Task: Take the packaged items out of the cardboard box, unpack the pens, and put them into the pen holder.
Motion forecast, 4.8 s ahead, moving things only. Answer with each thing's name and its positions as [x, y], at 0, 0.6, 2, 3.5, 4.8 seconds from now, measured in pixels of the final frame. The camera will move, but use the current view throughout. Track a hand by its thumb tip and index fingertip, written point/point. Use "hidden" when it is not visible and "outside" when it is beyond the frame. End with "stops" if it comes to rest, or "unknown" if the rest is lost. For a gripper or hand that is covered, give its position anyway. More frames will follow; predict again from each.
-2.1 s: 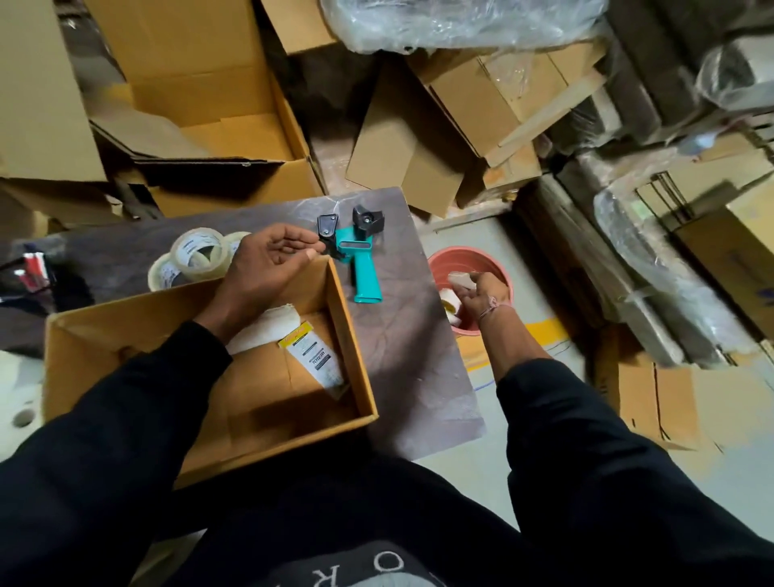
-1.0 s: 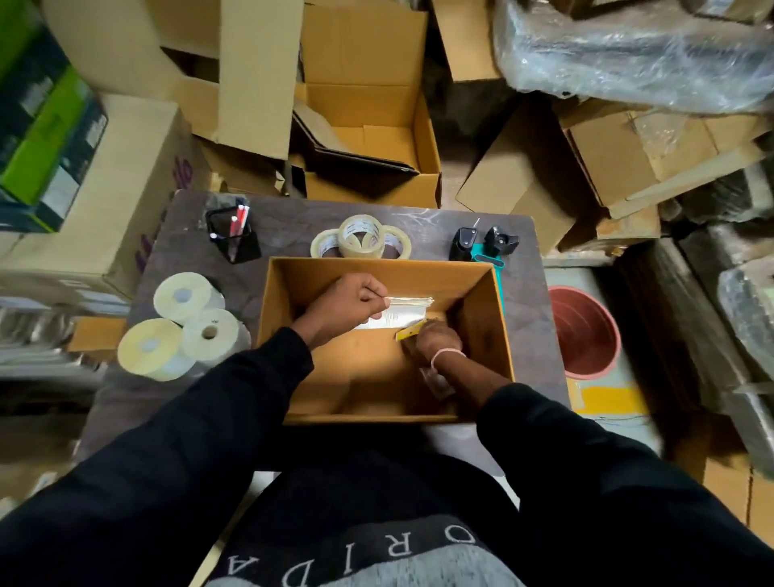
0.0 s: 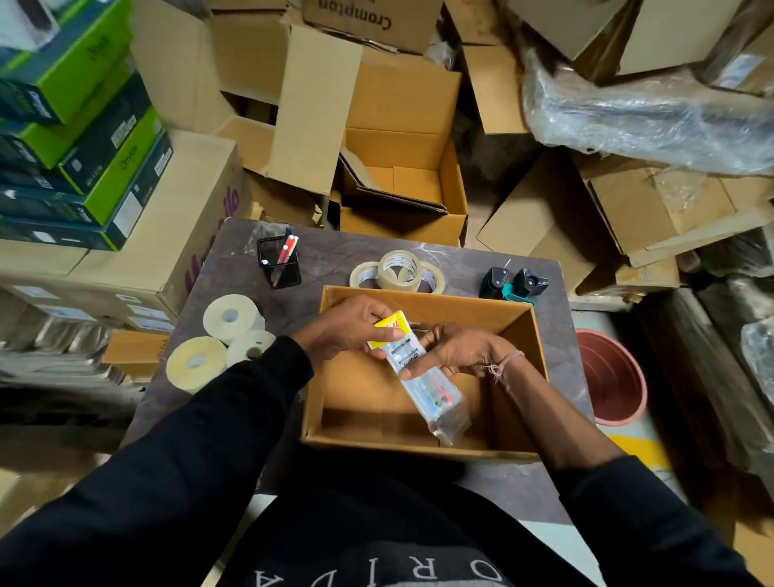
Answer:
clear pen packet with yellow header: [420, 378] [376, 336] [329, 306] [225, 303] [195, 295]
bunch of colored pens: [432, 390] [390, 333] [350, 301] [273, 272] [276, 247]
left hand: [403, 335]/[398, 335] [357, 350]/[362, 353] [321, 302]/[332, 311] [214, 307]/[231, 310] [186, 310]/[196, 302]
right hand: [409, 378]/[409, 373] [393, 354]/[396, 346] [368, 301]/[360, 285] [283, 267]/[279, 258] [285, 226]/[276, 223]

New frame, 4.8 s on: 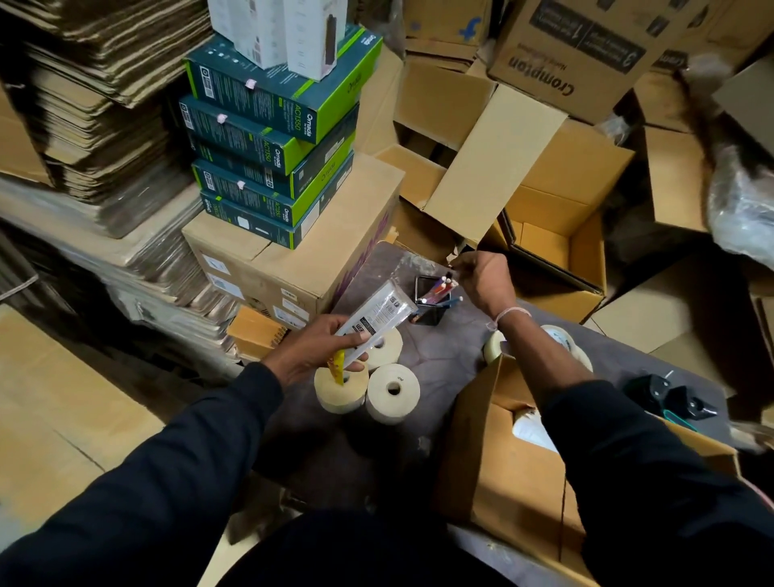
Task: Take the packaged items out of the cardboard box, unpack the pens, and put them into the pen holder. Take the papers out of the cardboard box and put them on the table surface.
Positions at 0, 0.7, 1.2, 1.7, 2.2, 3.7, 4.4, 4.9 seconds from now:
clear pen packet with yellow header: [373, 322] [485, 343] [673, 395] outside outside hidden hidden hidden
stack of white printed papers: [535, 431] [535, 431] [535, 431] [535, 431] [535, 431] [522, 419] [540, 428] [557, 396]
left hand: [369, 337]/[371, 329] [470, 328]/[471, 340] [633, 380]/[622, 368] outside/[773, 464] [773, 486]/[768, 467] [545, 457]/[538, 424] [572, 444]/[556, 418] [572, 390]/[569, 386]
right hand: [464, 276]/[454, 271] [528, 329]/[536, 325] [734, 411]/[759, 396] outside outside [585, 450]/[578, 439] [587, 455]/[580, 437] [611, 438]/[586, 410]

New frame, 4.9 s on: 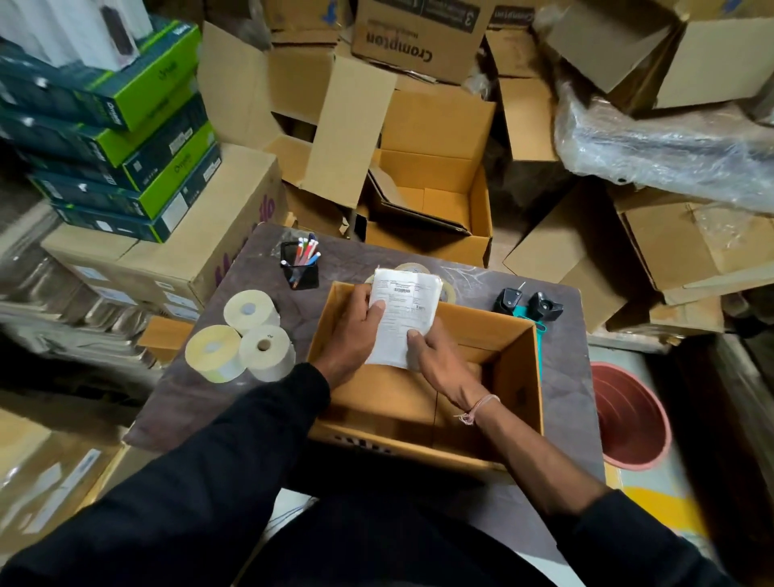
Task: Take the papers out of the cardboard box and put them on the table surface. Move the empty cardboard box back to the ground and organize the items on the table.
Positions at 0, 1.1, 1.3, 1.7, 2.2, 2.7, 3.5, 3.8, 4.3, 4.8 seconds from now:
open brown cardboard box: [426, 381] [426, 381] [426, 381] [426, 381] [426, 381] [426, 381] [414, 380] [425, 377] [428, 406] [514, 492]
stack of white printed papers: [402, 317] [332, 266] [309, 278] [241, 324] [220, 402] [229, 405] [192, 385] stops
left hand: [380, 299]/[382, 298] [283, 269]/[277, 253] [250, 270]/[251, 263] [151, 333]/[137, 334] [146, 422]/[140, 421] [148, 427]/[133, 426] [346, 288]/[337, 272] [360, 284]/[358, 290] [392, 320]/[375, 318] [506, 406]/[497, 397]
right hand: [410, 329]/[396, 314] [319, 288]/[326, 267] [294, 289]/[296, 277] [225, 323]/[231, 320] [206, 405]/[211, 395] [222, 410]/[222, 400] [439, 297]/[442, 283] [509, 357]/[522, 313] [544, 379]/[559, 354] [622, 500]/[667, 457]

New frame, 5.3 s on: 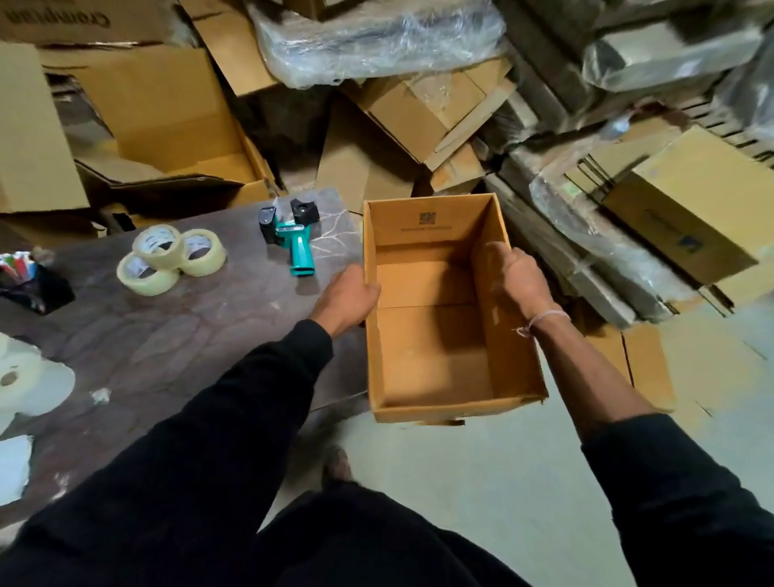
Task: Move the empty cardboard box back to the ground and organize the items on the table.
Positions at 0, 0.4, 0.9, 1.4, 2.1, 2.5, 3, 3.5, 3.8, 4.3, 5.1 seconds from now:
open brown cardboard box: [445, 309] [512, 269] [529, 289] [524, 385] [446, 405] [442, 399] [435, 413] stops
teal tape dispenser: [294, 235] [294, 235] [294, 235] [294, 235] [294, 235] [294, 235] [294, 235] [294, 235] [294, 235] [293, 231] [278, 224]
left hand: [376, 279]/[374, 280] [453, 242]/[440, 220] [478, 277]/[459, 260] [480, 374]/[474, 379] [426, 404]/[416, 403] [425, 406]/[418, 394] [470, 400]/[460, 393] [385, 445]/[382, 431] [301, 453]/[300, 438] [228, 344]/[230, 332] [163, 267]/[147, 249]
right hand: [504, 278]/[494, 246] [557, 251]/[549, 217] [548, 262]/[540, 245] [539, 343]/[526, 337] [463, 382]/[461, 383] [464, 388]/[457, 375] [503, 370]/[487, 358] [444, 350]/[425, 329] [371, 344]/[355, 327] [297, 276]/[292, 251] [253, 257]/[264, 232]

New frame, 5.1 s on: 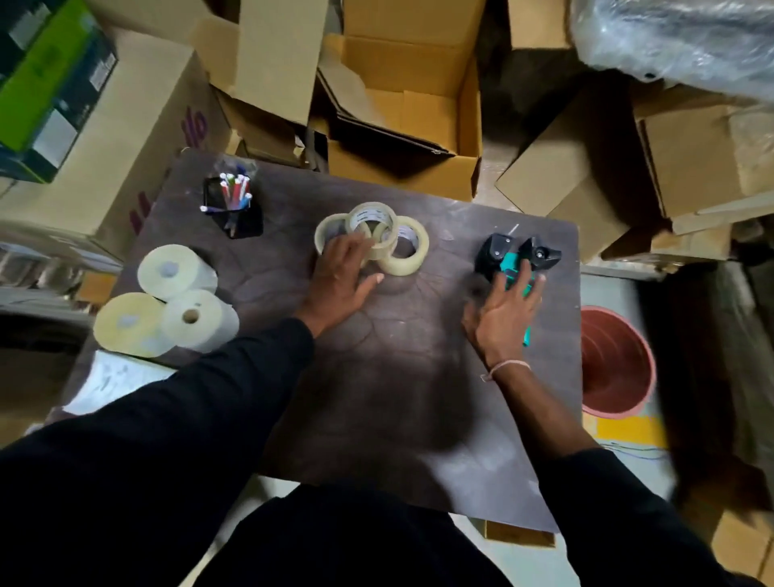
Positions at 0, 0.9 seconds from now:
teal tape dispenser: [516, 274] [496, 280]
stack of three clear tape rolls: [371, 238] [385, 225]
left hand: [379, 277]/[369, 242] [347, 246]/[339, 200]
right hand: [470, 303]/[497, 275] [375, 227]/[393, 210]

